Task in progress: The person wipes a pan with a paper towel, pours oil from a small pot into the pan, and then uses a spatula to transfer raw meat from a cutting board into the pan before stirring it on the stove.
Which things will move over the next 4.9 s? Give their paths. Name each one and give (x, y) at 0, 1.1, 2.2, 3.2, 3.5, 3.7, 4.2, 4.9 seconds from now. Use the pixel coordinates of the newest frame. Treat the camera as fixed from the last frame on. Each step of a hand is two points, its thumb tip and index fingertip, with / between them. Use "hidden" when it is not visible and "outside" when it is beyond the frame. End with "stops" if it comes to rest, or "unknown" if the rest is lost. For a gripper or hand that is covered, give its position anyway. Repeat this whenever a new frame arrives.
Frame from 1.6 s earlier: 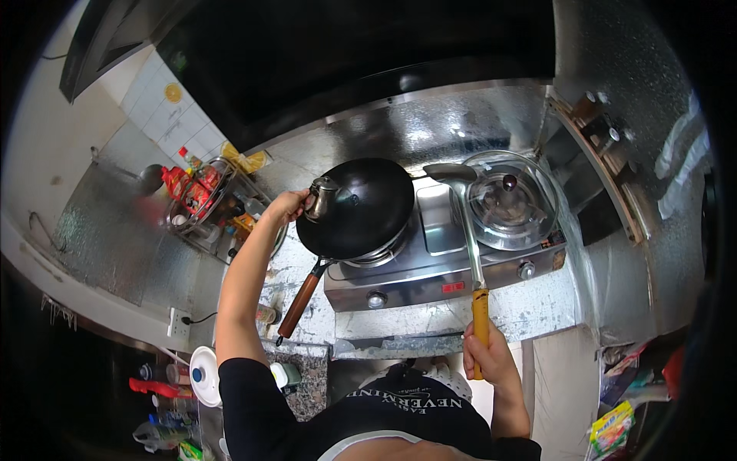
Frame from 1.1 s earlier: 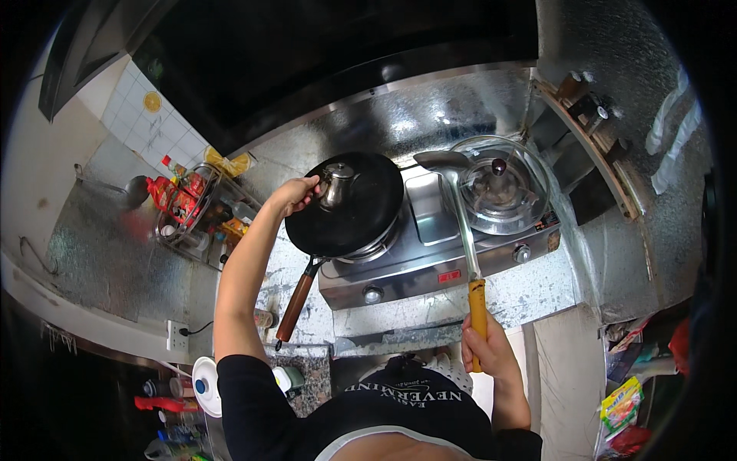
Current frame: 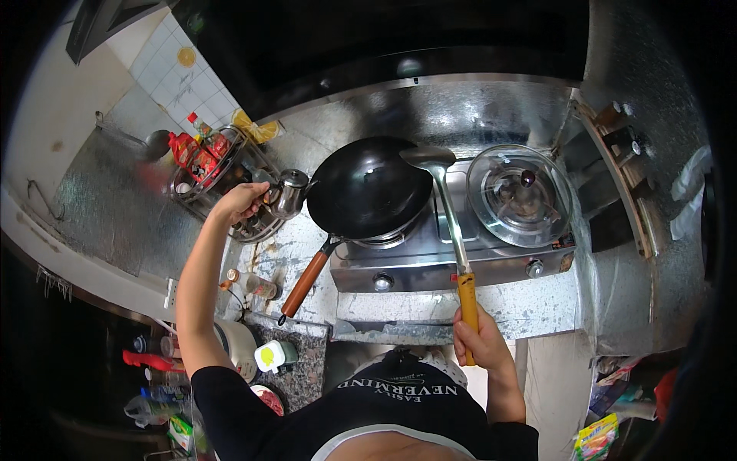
small steel oil pot: (289, 194) (252, 203) (294, 284) (294, 296) stops
metal spatula with yellow handle: (456, 236) (430, 235) (418, 237) (290, 300) (270, 412) (278, 456) outside outside
left hand: (267, 183)/(266, 198) (226, 226)/(234, 238) (290, 300)/(297, 305) (310, 400)/(319, 399) (327, 432)/(337, 430) (341, 455)/(350, 454) outside outside
right hand: (457, 326)/(457, 323) (448, 310)/(448, 306) (442, 303)/(440, 303) (378, 351)/(364, 341) (336, 421)/(330, 419) (327, 459)/(319, 454) unknown

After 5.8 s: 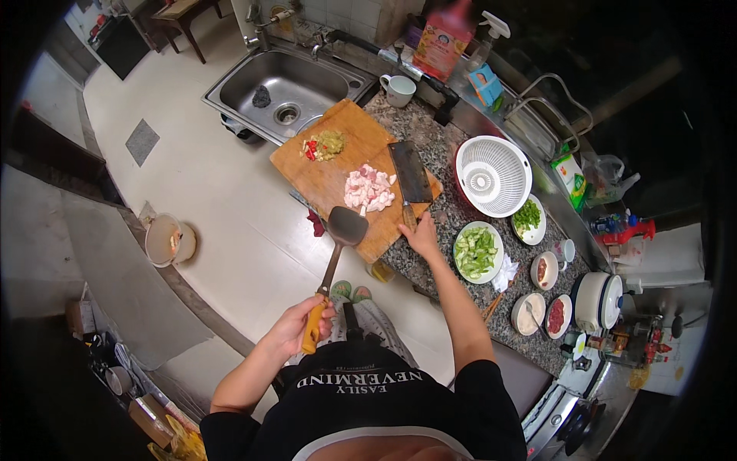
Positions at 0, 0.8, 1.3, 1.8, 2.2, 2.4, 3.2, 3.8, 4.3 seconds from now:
metal spatula with yellow handle: (330, 272) (307, 232) (311, 214) (298, 221) (300, 223) (311, 227) (326, 214) (316, 211) (334, 189)
cleaver with wooden handle: (410, 176) (403, 173) (378, 189) (412, 198) (413, 214) (408, 216) (386, 199) (404, 187) (404, 193)
pile of raw fatty meat pieces: (368, 189) (368, 189) (360, 191) (357, 193) (364, 196) (370, 197) (355, 185) (365, 172) (387, 152)
left hand: (319, 295)/(328, 304) (284, 245)/(293, 256) (286, 226)/(293, 235) (268, 236)/(273, 244) (266, 239)/(270, 248) (283, 238)/(287, 245) (299, 226)/(310, 234) (270, 234)/(291, 238) (272, 213)/(300, 220)
right hand: (402, 228)/(422, 217) (424, 208)/(429, 212) (416, 215)/(420, 208) (434, 231)/(431, 240) (433, 246)/(420, 256) (423, 249)/(409, 260) (397, 240)/(409, 234) (411, 226)/(420, 227) (397, 239)/(411, 226)

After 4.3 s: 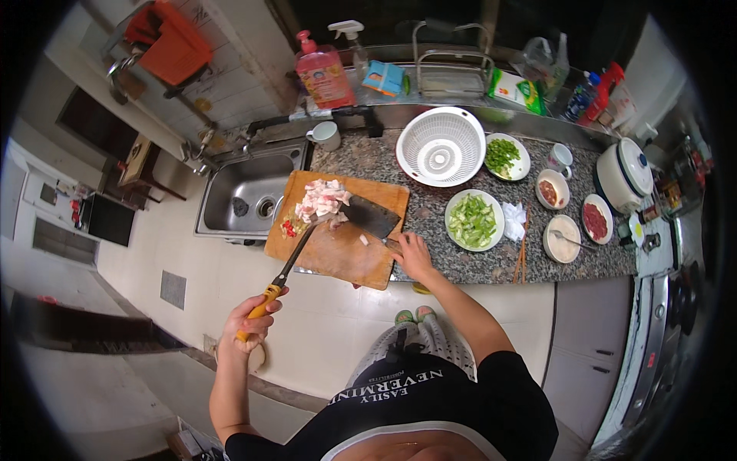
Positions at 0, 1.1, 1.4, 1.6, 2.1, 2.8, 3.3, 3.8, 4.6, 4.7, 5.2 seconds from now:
metal spatula with yellow handle: (295, 256) (512, 194) (657, 219) (696, 246) hidden (695, 294) hidden (683, 241) (670, 232) (669, 234) (664, 238)
pile of raw fatty meat pieces: (322, 201) (544, 162) (660, 200) (696, 235) (695, 298) (682, 297) stops
left hand: (260, 297)/(285, 291) (469, 206)/(484, 220) (651, 211)/(649, 229) (695, 231)/(691, 246) unknown
right hand: (396, 256)/(401, 237) (489, 352)/(500, 349) (518, 376)/(523, 377) (530, 391)/(533, 393) (517, 401)/(512, 407) (529, 398)/(525, 401) (645, 318)/(644, 321) (647, 311)/(645, 314) (651, 308)/(647, 315) stops

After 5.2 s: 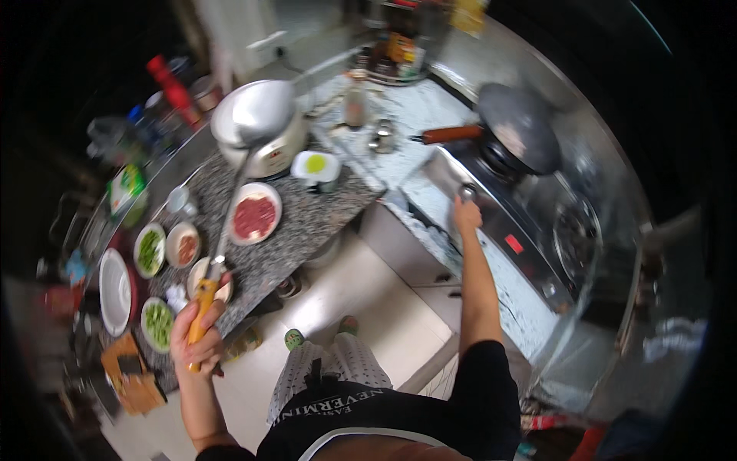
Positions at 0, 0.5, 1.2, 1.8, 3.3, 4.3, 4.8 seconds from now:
metal spatula with yellow handle: (228, 219) (122, 344) (140, 433) (146, 418) (136, 416) (132, 417) (127, 429)
cleaver with wooden handle: (130, 365) (130, 365) (125, 363) (113, 360) (122, 375) (128, 371) (124, 362)
small clump of raw meat pieces: hidden (123, 373) (123, 373) (123, 373) (132, 376) (119, 385) (113, 395)
left hand: (191, 302)/(223, 281) (139, 388)/(144, 369) (156, 453)/(157, 447) (160, 434)/(161, 430) (143, 426)/(148, 426) (144, 433)/(144, 427) (142, 451)/(144, 441)
right hand: (456, 199)/(463, 210) (258, 324)/(262, 326) (159, 366)/(150, 353) (127, 345)/(128, 336) (145, 364)/(148, 361) (160, 364)/(156, 356) (146, 360)/(154, 362)

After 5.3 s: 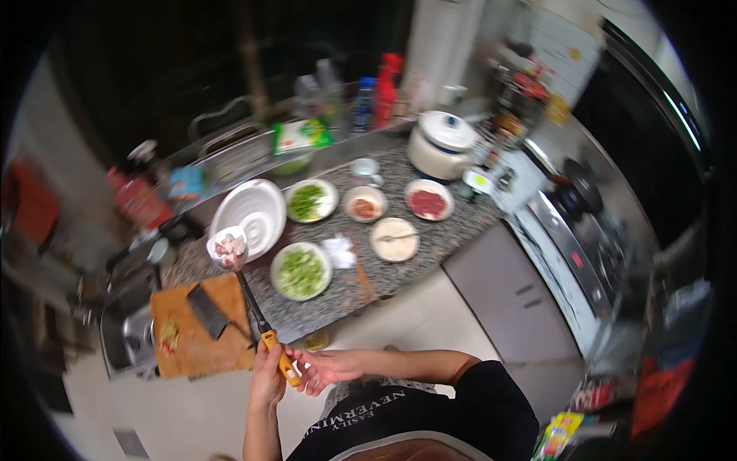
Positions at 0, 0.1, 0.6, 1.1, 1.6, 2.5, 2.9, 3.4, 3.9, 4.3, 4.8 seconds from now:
metal spatula with yellow handle: (253, 305) (300, 283) (558, 219) (603, 214) (592, 206) (594, 200) (610, 203) (597, 195) (603, 202) stops
small clump of raw meat pieces: (229, 248) (273, 221) (558, 174) hidden hidden hidden hidden hidden hidden hidden hidden
left hand: (274, 344)/(276, 334) (321, 324)/(319, 314) (532, 280)/(532, 268) (509, 285)/(509, 278) (545, 200)/(547, 198) (551, 187)/(552, 178) stops
right hand: (302, 352)/(295, 372) (338, 336)/(325, 352) (556, 262)/(547, 261) (609, 240)/(613, 240) (602, 230)/(606, 223) (602, 216)/(604, 210) (626, 224)/(627, 215) (604, 211)/(606, 204) (616, 221)/(616, 213) (602, 219)/(603, 211) (611, 220)/(613, 215)

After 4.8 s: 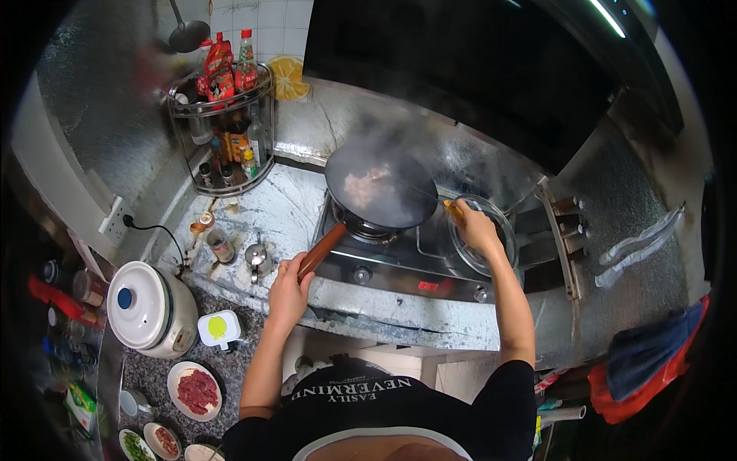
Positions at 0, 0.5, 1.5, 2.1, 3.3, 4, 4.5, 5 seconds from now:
metal spatula with yellow handle: (424, 196) (417, 205) (422, 190) (429, 197) (440, 215) (437, 213) (438, 214) (423, 192)
pile of raw fatty meat pieces: (365, 186) (372, 185) (379, 196) (374, 190) stops
right hand: (459, 220)/(458, 206) (457, 225)/(453, 211) (444, 216)/(444, 202) (463, 218)/(461, 206) (490, 240)/(482, 225) (477, 230)/(469, 219) (483, 238)/(476, 219) (456, 212)/(449, 199)

